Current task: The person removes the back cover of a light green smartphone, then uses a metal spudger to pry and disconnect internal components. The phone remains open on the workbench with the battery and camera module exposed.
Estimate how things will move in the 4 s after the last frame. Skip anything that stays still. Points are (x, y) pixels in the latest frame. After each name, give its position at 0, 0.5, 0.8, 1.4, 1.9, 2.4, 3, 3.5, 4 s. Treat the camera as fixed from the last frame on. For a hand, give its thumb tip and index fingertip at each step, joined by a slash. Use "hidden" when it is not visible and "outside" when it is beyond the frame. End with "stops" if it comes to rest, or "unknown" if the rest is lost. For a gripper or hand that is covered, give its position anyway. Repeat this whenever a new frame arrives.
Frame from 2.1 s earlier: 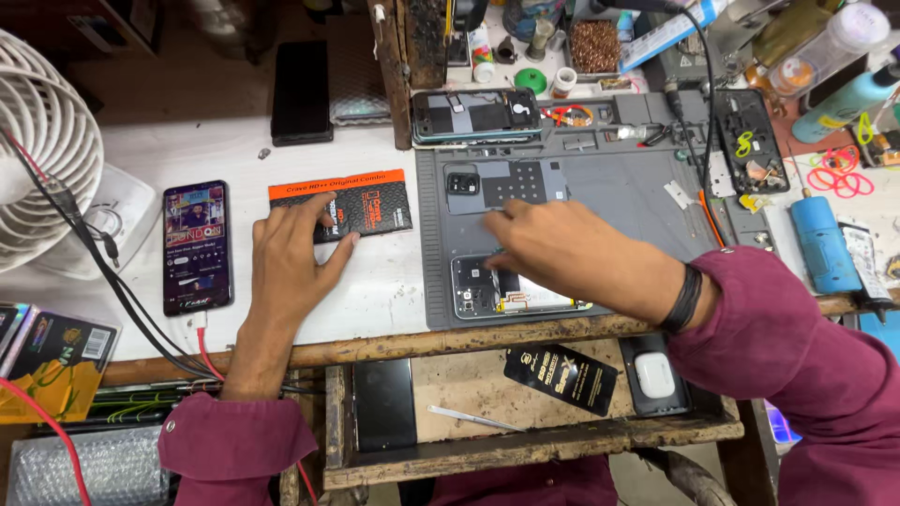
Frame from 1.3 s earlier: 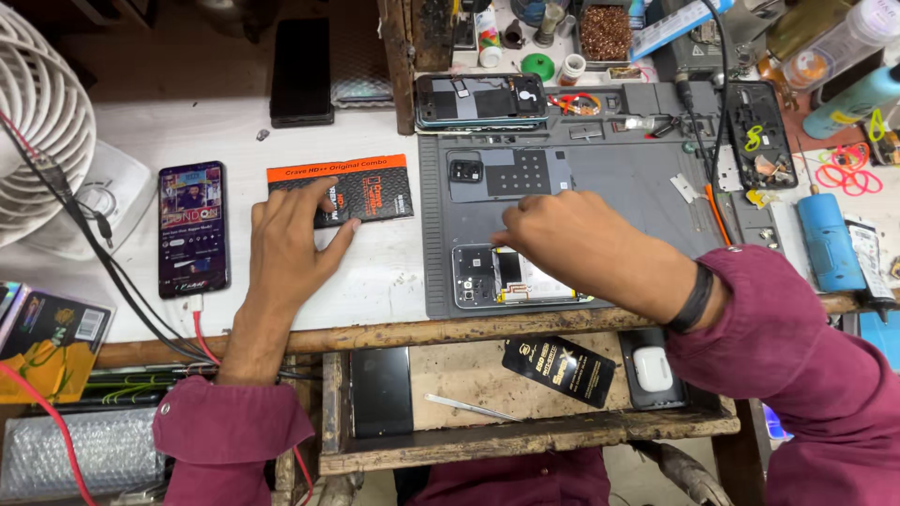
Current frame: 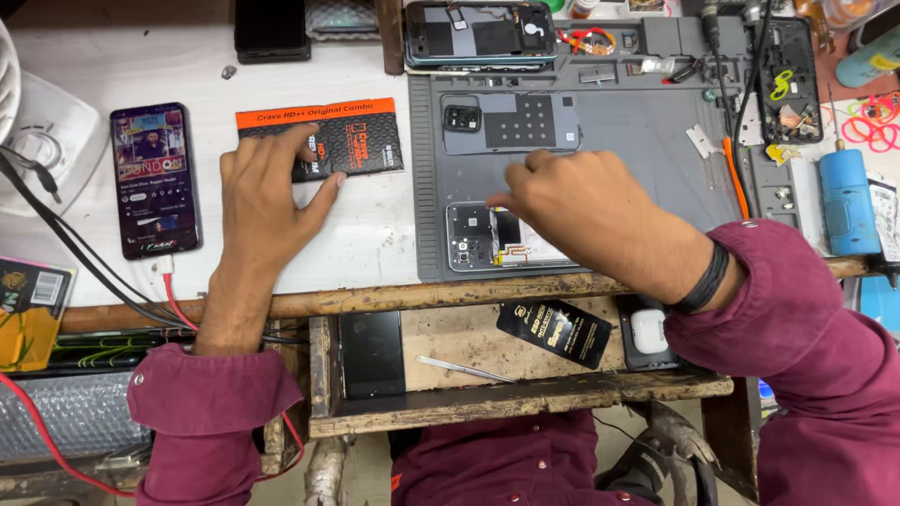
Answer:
small teal screwdriver: hidden hidden hidden (501, 202) (466, 202) (450, 189) (458, 192) (465, 195) hidden
right hand: (502, 211)/(519, 194) (508, 212)/(522, 197) (513, 210)/(520, 191) (509, 202)/(501, 187) (475, 204)/(476, 190) (427, 205)/(444, 187) (446, 205)/(462, 195) (461, 205)/(469, 191) (468, 221)/(463, 204)

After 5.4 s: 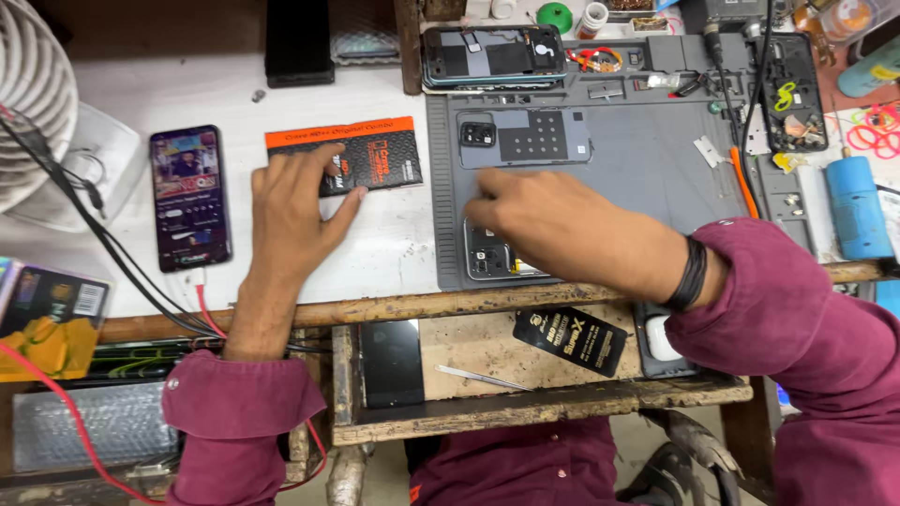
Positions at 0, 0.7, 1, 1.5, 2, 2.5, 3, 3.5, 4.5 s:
right hand: (478, 225)/(485, 214) (485, 232)/(498, 210) (488, 236)/(486, 229) (499, 260)/(485, 240) (495, 243)/(477, 238) (480, 251)/(487, 232) (483, 257)/(480, 240) (508, 254)/(489, 240) (502, 254)/(492, 238)

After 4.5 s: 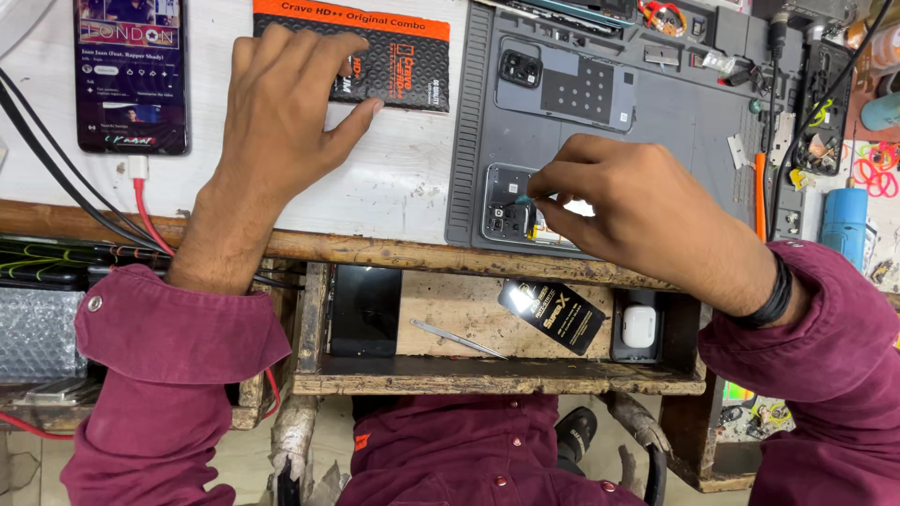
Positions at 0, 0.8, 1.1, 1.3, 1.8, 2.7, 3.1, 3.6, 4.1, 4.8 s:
small teal screwdriver: (525, 200) (520, 201) (531, 196) hidden hidden hidden (520, 233) hidden hidden (508, 224)
right hand: (545, 213)/(536, 192) (525, 219)/(515, 184) (523, 209)/(538, 183) (526, 218)/(535, 192) (543, 214)/(526, 190) (537, 254)/(535, 222) (525, 251)/(542, 228) (534, 252)/(534, 220) (549, 255)/(540, 232) (534, 246)/(526, 226)

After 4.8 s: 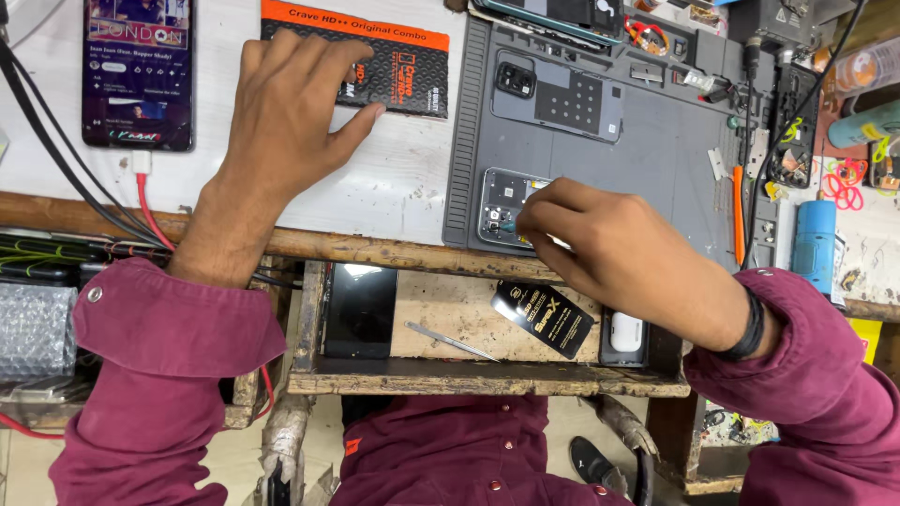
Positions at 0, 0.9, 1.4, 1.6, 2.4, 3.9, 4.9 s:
small teal screwdriver: (510, 226) hidden hidden (513, 226) (519, 223) (666, 200) (655, 204)
left hand: (371, 111)/(360, 62) (373, 112)/(362, 63) (374, 113)/(363, 64) (372, 113)/(361, 64) (379, 108)/(369, 57) (486, 248)/(505, 146) (483, 250)/(503, 144)
right hand: (535, 248)/(527, 229) (521, 238)/(539, 216) (507, 248)/(530, 219) (517, 243)/(527, 219) (544, 243)/(536, 217) (650, 212)/(670, 199) (660, 217)/(662, 197)

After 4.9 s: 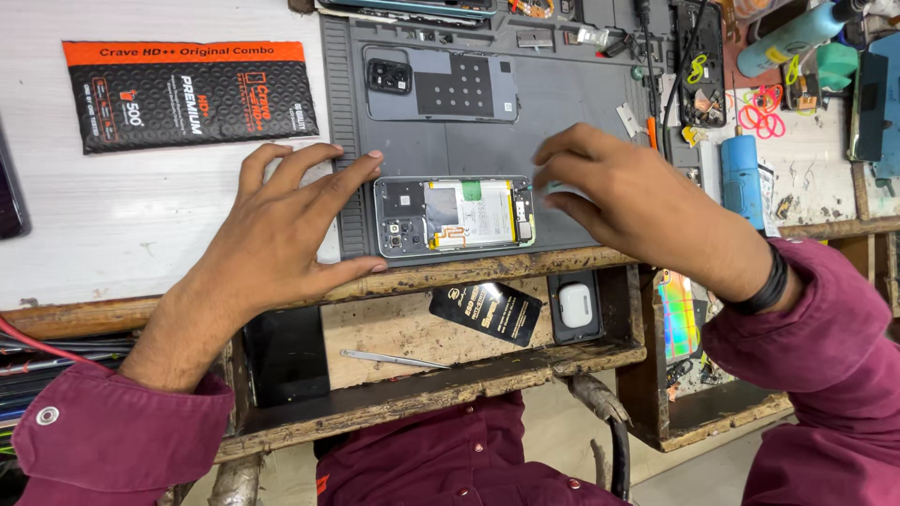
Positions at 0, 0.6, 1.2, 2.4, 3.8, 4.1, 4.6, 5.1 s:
small teal screwdriver: (546, 186) (564, 171) (541, 175) (546, 180) (549, 196) stops
right hand: (552, 199)/(551, 176) (565, 178)/(571, 165) (550, 177)/(573, 169) (560, 188)/(570, 166) (558, 199)/(587, 184) (563, 201)/(575, 185) (568, 204)/(575, 189) (574, 205)/(582, 185)

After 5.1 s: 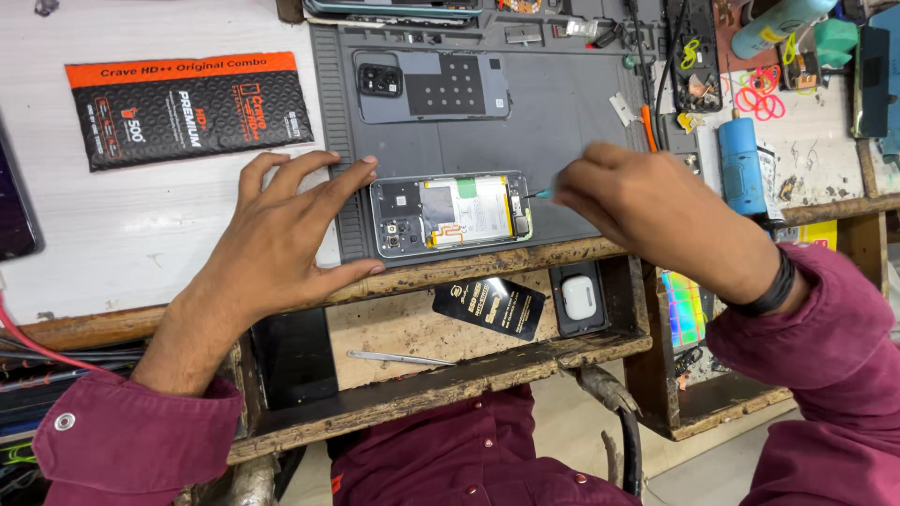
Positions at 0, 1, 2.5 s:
small teal screwdriver: (544, 194) (547, 212) (550, 210)
right hand: (564, 202)/(571, 182) (575, 224)/(567, 208) (557, 226)/(560, 195)

